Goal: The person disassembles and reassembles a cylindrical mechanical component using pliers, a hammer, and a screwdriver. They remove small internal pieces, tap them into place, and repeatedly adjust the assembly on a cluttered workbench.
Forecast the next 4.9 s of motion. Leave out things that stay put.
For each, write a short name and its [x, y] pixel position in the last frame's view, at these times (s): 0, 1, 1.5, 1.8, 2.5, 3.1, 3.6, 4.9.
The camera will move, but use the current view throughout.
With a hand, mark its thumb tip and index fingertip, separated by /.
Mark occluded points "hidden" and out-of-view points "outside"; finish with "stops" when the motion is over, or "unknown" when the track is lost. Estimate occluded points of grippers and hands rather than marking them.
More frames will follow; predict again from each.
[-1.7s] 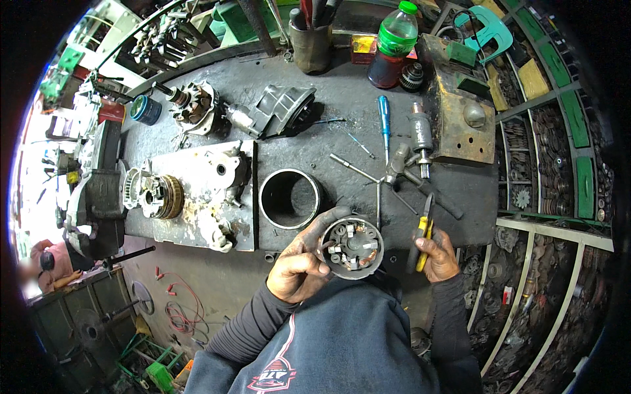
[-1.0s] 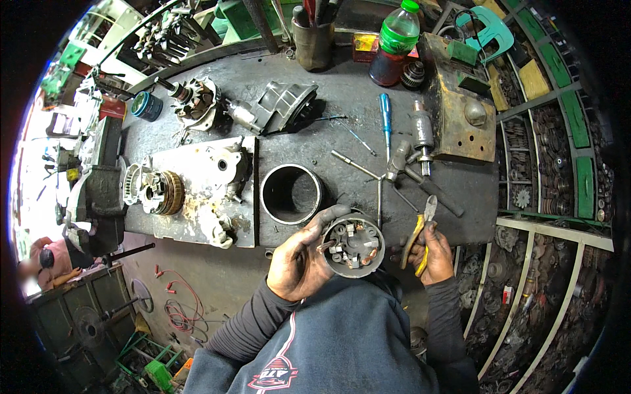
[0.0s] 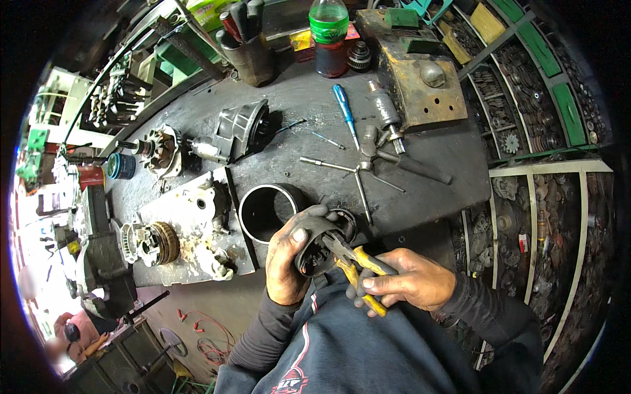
round metal end cap with brush holder: [318, 246] [322, 237] [292, 205] [298, 220] [301, 233] [302, 238] [274, 245] [274, 221]
yellow-handled cutting pliers: [355, 266] [359, 252] [346, 241] [359, 253] [399, 233] [395, 234] [411, 196] [390, 193]
left hand: [297, 232]/[324, 208] [344, 239]/[337, 213] [267, 172]/[293, 170] [266, 188]/[298, 186] [268, 202]/[310, 199] [264, 208]/[300, 199] [239, 226]/[265, 213] [289, 250]/[249, 188]
right hand: [362, 286]/[354, 290] [345, 274]/[340, 271] [351, 267]/[357, 237] [362, 279]/[361, 275] [401, 265]/[408, 222] [387, 278]/[386, 255] [407, 216]/[420, 203] [297, 244]/[276, 189]

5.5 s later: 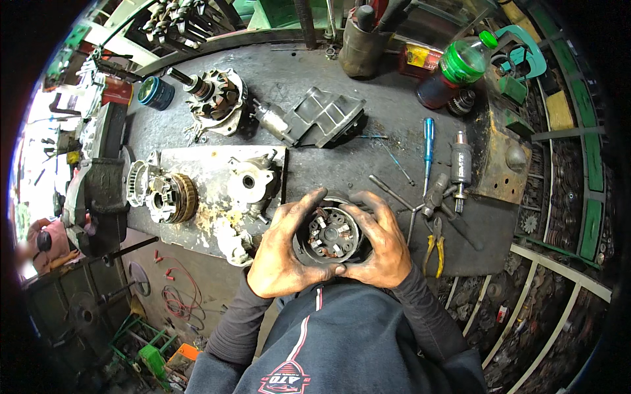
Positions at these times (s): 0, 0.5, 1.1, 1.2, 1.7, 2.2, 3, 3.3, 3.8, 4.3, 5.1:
round metal end cap with brush holder: [330, 234] [335, 240] [337, 242] [338, 242] [350, 250] [363, 260] [366, 264] [370, 264] [369, 262] [371, 261] [378, 259]
left hand: [338, 275]/[318, 192] [342, 279]/[327, 200] [344, 277]/[331, 204] [345, 276]/[331, 204] [358, 286]/[354, 231] [367, 298]/[373, 247] [369, 300]/[377, 252] [371, 300]/[383, 253] [372, 299]/[380, 245] [378, 299]/[378, 244] [387, 297]/[379, 231]
right hand: [335, 267]/[347, 205] [341, 274]/[349, 207] [346, 270]/[351, 207] [345, 270]/[350, 207] [384, 250]/[373, 243] [400, 249]/[386, 237] [403, 250]/[383, 234] [409, 254]/[385, 237] [405, 253]/[387, 242] [405, 251]/[393, 241] [409, 259]/[411, 239]

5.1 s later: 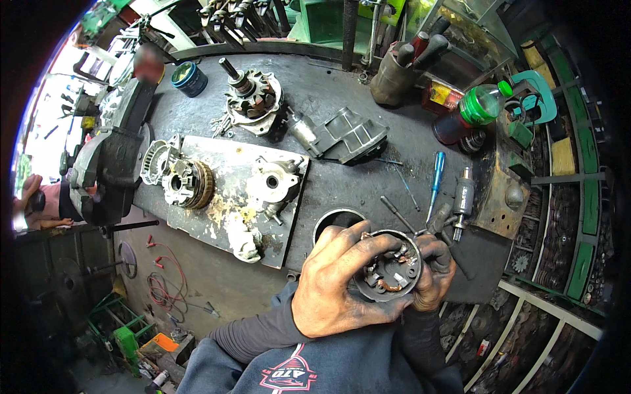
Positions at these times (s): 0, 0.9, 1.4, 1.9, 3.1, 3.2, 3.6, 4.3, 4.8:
round metal end cap with brush holder: [387, 266] [387, 272] [392, 270] [390, 273] [356, 242] [347, 242] [347, 248] [329, 270] [327, 274]
blue-handled screwdriver: [437, 179] [437, 179] [437, 179] [437, 179] [437, 176] [440, 175] [470, 233] [384, 287] [360, 288]
left hand: [392, 300]/[395, 239] [389, 306]/[384, 238] [392, 304]/[392, 236] [387, 305]/[392, 239] [360, 267]/[359, 228] [352, 267]/[350, 228] [353, 271]/[350, 233] [342, 283]/[324, 248] [341, 285]/[337, 242]
right hand: [413, 270]/[416, 254] [420, 273]/[410, 259] [424, 270]/[412, 256] [425, 271]/[412, 260] [431, 168]/[452, 142] [437, 168]/[456, 141] [478, 232]/[522, 202] [377, 296]/[421, 277] [354, 289]/[372, 280]

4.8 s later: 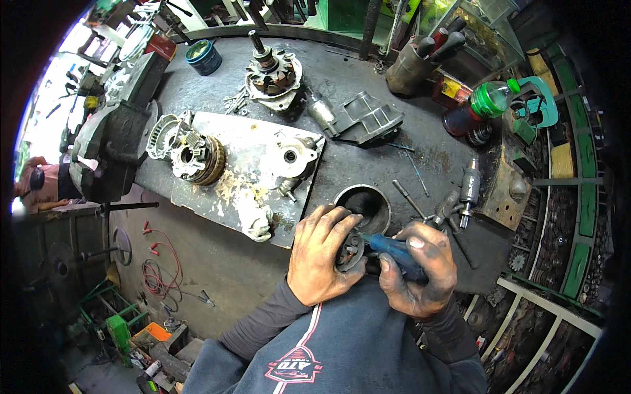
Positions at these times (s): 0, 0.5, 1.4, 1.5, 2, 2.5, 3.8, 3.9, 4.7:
blue-handled screwdriver: [392, 252] [373, 222] [311, 197] [312, 198] [322, 196] [338, 199] [318, 176] [317, 175] [289, 207]
ball-peen hammer: [454, 227] [454, 227] [454, 227] [454, 227] [462, 225] [480, 219] [586, 189] [587, 192] [495, 178]
left hand: [356, 263]/[356, 217] [355, 238]/[356, 216] [338, 222]/[340, 207] [338, 223]/[341, 207] [341, 224]/[343, 210] [343, 229]/[339, 220] [341, 223]/[343, 216] [341, 221]/[343, 215] [335, 223]/[338, 214]
right hand: [381, 258]/[410, 239] [362, 235]/[375, 185] [467, 234]/[475, 221] [466, 233]/[475, 222] [455, 245]/[465, 230] [458, 243]/[466, 235] [515, 207]/[522, 159] [510, 212]/[518, 169] [488, 239]/[497, 209]

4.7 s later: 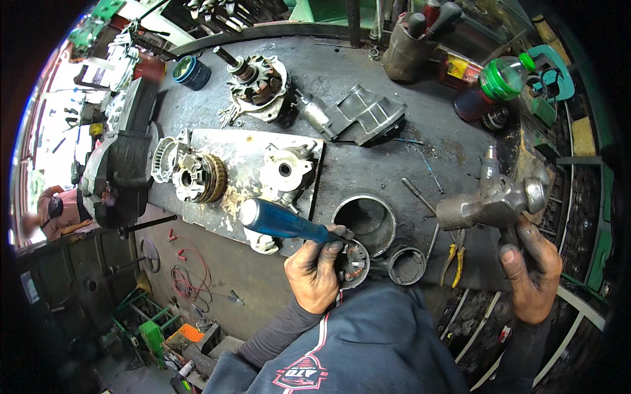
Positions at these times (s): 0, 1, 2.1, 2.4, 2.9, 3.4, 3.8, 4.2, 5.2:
round metal end cap with brush holder: [349, 264] [344, 264] [405, 287] [440, 287] [404, 302] [318, 278] [337, 273] [345, 270] [330, 293]
yellow-handled cutting pliers: [456, 256] [456, 256] [456, 256] [456, 256] [456, 256] [456, 256] [457, 242] [414, 323] [365, 346]
blue-handled screwdriver: [288, 224] [271, 205] [398, 145] [425, 162] stops
ball-peen hammer: [501, 219] [487, 246] stops
left hand: [334, 239]/[338, 229] [318, 232]/[326, 224] [388, 194]/[372, 186] [416, 196]/[404, 181] [406, 335]/[392, 266] [300, 283]/[324, 248] [313, 270]/[349, 242] [325, 282]/[350, 235] [304, 320]/[331, 270]
right hand: [501, 256]/[514, 220] [486, 256]/[495, 245] [377, 320]/[434, 248] [411, 328]/[455, 249] [380, 335]/[434, 273] [379, 299]/[403, 241] [448, 252]/[467, 244] [428, 341]/[409, 313] [385, 361]/[351, 342]

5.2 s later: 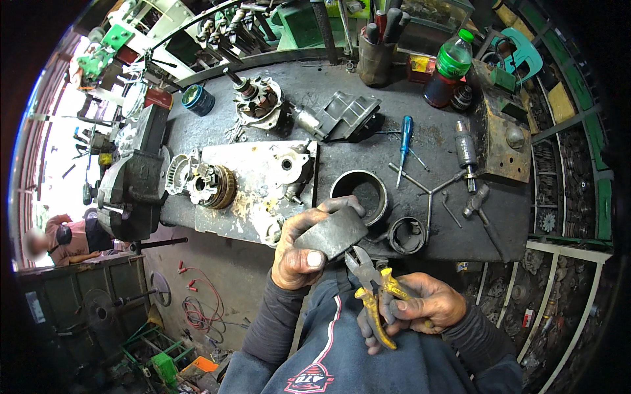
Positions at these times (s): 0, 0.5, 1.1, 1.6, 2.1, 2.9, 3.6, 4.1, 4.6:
round metal end cap with brush holder: [332, 235] [329, 232] [329, 236] [331, 236] [327, 236] [329, 222] [232, 174] [290, 208] [297, 217]
yellow-handled cutting pliers: [375, 291] [370, 290] [369, 289] [371, 291] [368, 290] [373, 273] [439, 220] [344, 273] [343, 271]
left hand: [311, 266]/[330, 214] [311, 262]/[330, 209] [310, 266]/[326, 211] [311, 268]/[332, 214] [310, 269]/[333, 220] [325, 241]/[335, 205] [207, 155]/[232, 147] [255, 212]/[294, 166] [272, 233]/[296, 186]
right hand: [398, 303]/[361, 296] [394, 312]/[357, 304] [393, 307]/[358, 306] [395, 306]/[359, 307] [392, 308]/[366, 309] [392, 317]/[356, 278] [450, 249]/[452, 202] [367, 302]/[332, 285] [374, 301]/[334, 291]

